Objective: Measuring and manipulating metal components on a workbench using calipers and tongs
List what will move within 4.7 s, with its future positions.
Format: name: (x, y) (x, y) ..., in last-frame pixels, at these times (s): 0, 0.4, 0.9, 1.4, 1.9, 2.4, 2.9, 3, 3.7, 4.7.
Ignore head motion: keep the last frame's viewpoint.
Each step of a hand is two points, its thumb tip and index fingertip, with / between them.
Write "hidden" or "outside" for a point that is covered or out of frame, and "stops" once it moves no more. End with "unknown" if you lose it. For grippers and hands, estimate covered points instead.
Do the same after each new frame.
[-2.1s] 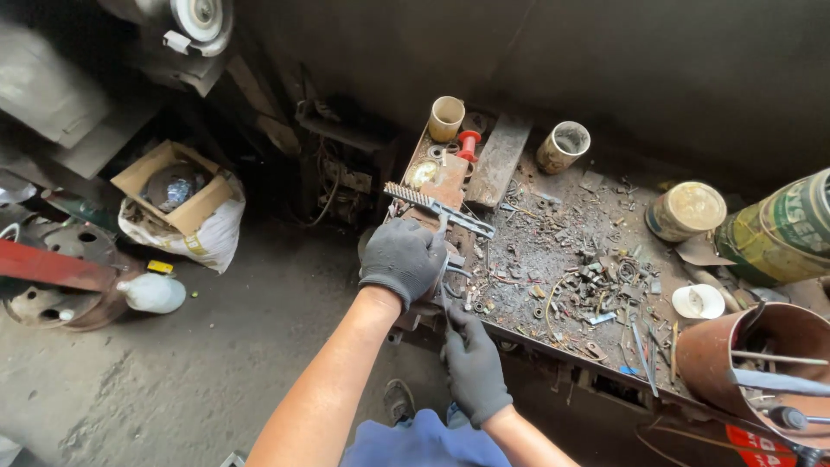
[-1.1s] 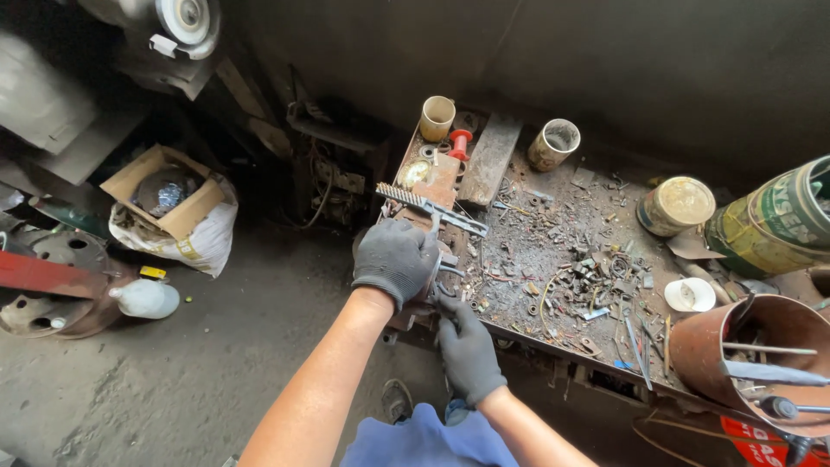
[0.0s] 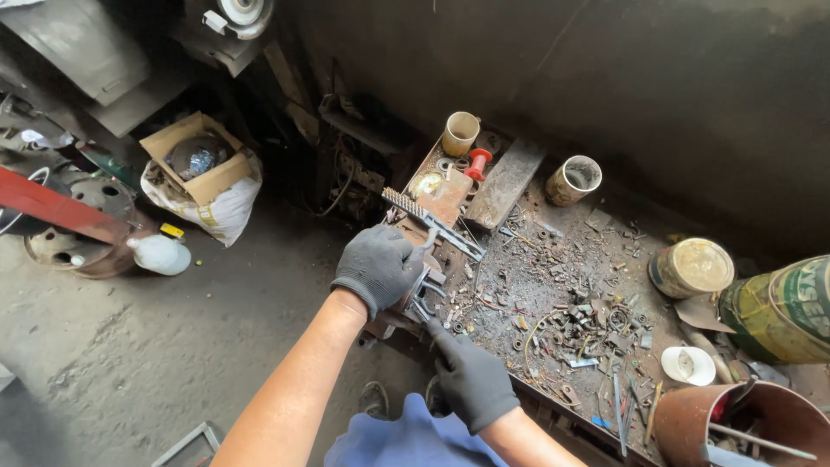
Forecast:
rusty cylindrical motor housing with wires: (396, 272) (398, 275) (397, 274) (396, 274) (396, 277) (396, 274) (395, 275) (395, 276) (397, 271) (415, 277)
thin metal file: (421, 313) (420, 310) (433, 303) (430, 295) (420, 308) (419, 303) (420, 304) (419, 300) (453, 339) (476, 348)
left hand: (418, 251)/(403, 266) (419, 252)/(407, 264) (419, 251)/(408, 262) (418, 252)/(407, 263) (418, 252)/(408, 261) (418, 252)/(407, 262) (419, 252)/(407, 260) (418, 252)/(405, 262) (416, 248)/(405, 260) (432, 299)/(389, 253)
right hand: (440, 359)/(432, 323) (445, 353)/(427, 312) (468, 335)/(444, 309) (454, 319)/(433, 300) (432, 351)/(424, 308) (437, 351)/(424, 308) (433, 348)/(426, 312) (420, 338)/(420, 305) (466, 381)/(460, 344) (491, 372)/(480, 354)

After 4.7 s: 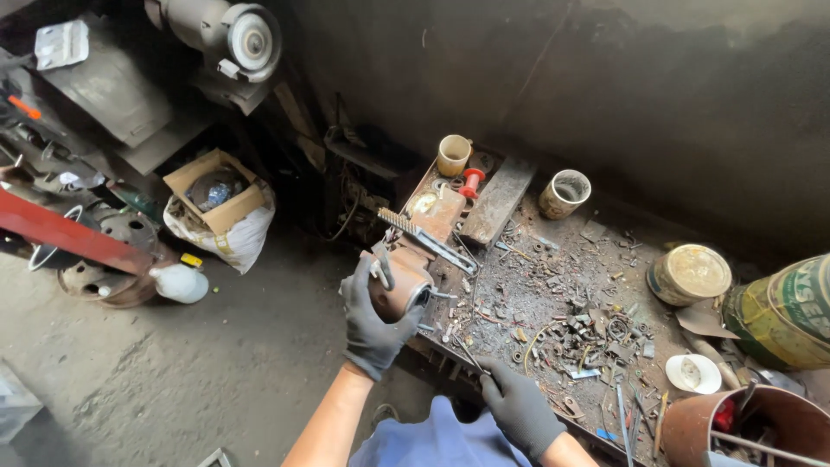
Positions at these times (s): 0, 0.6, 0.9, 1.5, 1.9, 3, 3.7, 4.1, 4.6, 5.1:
thin metal file: (469, 357) (458, 347) (459, 348) (441, 350) (434, 341) (422, 325) (431, 333) (427, 326) stops
left hand: (417, 306)/(375, 264) (411, 253)/(401, 280) (393, 269)/(397, 268) (407, 260)/(405, 276) (396, 270)/(399, 263) (421, 270)/(411, 276) stops
right hand: (484, 380)/(473, 363) (475, 374)/(468, 355) (475, 373)/(467, 352) (468, 381)/(458, 362) (466, 384)/(449, 343) (425, 371)/(425, 330) (451, 384)/(441, 342) (453, 378)/(433, 330) (448, 371)/(429, 326) (445, 376)/(428, 327)

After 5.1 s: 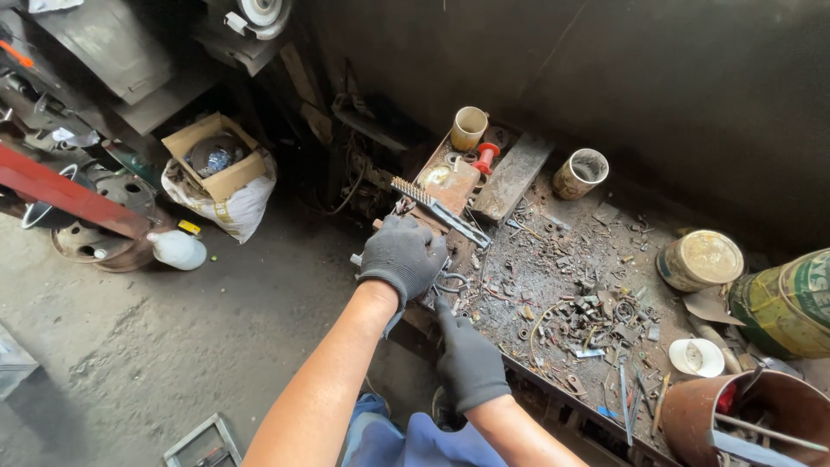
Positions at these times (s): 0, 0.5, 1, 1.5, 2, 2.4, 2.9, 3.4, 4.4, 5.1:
thin metal file: (437, 296) (467, 303) (457, 285) (450, 280) (458, 286) (458, 282) (458, 280) (471, 292) (455, 306) (437, 289)
right hand: (455, 349)/(440, 300) (484, 336)/(478, 301) (474, 299)/(457, 288) (469, 297)/(453, 281) (475, 296)/(461, 286) (474, 298)/(461, 290) (469, 300)/(455, 289) (498, 315)/(483, 298) (470, 355)/(463, 317) (457, 344)/(444, 299)

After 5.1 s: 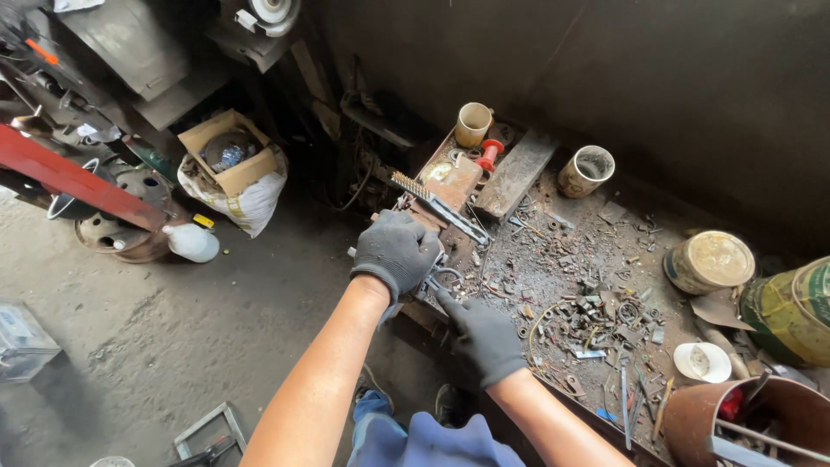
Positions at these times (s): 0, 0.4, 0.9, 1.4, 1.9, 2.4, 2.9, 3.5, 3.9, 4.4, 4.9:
left hand: (430, 235)/(420, 242) (419, 226)/(404, 221) (401, 231)/(400, 225) (402, 230)/(399, 226) (409, 229)/(406, 234) (407, 228)/(404, 232) stops
right hand: (452, 338)/(440, 293) (456, 333)/(445, 303) (461, 345)/(442, 312) (452, 334)/(445, 306) (463, 341)/(444, 294) (446, 345)/(442, 301) (436, 328)/(434, 286) (449, 342)/(439, 300) stops

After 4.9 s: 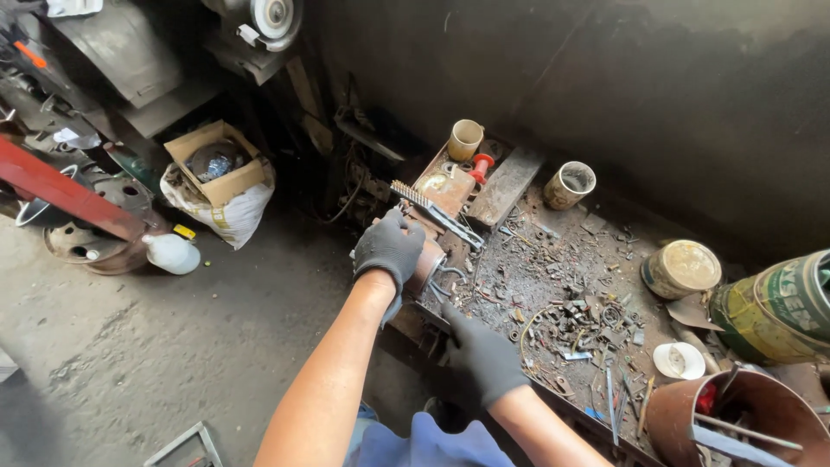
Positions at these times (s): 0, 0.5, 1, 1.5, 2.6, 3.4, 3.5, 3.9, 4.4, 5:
thin metal file: (437, 298) (437, 289) (433, 284) (442, 309) (451, 269) (453, 285) (454, 276) (455, 281) stops
right hand: (451, 341)/(443, 303) (452, 337)/(443, 297) (443, 332)/(440, 295) (466, 346)/(451, 319) (474, 281)/(474, 284) (485, 287)/(471, 285) (486, 286)/(468, 278) (473, 290)/(462, 288) (475, 306)/(459, 289) (476, 313)/(463, 289)

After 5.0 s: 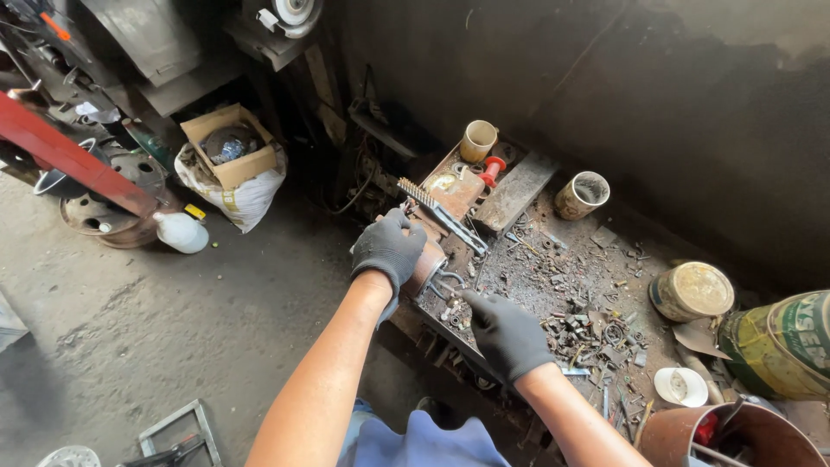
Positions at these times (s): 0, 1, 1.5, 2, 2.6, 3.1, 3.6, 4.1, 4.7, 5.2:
thin metal file: (453, 291) (454, 287) (456, 281) (455, 279) (453, 289) (532, 378) (562, 391) (542, 353) (632, 416) hidden
right hand: (474, 322)/(463, 296) (478, 300)/(462, 291) (476, 293)/(474, 291) (475, 293)/(476, 291) (489, 308)/(483, 303) (534, 394)/(534, 374) (549, 408)/(551, 387) (517, 390)/(532, 365) (604, 455)/(620, 429) (620, 465)/(632, 446)

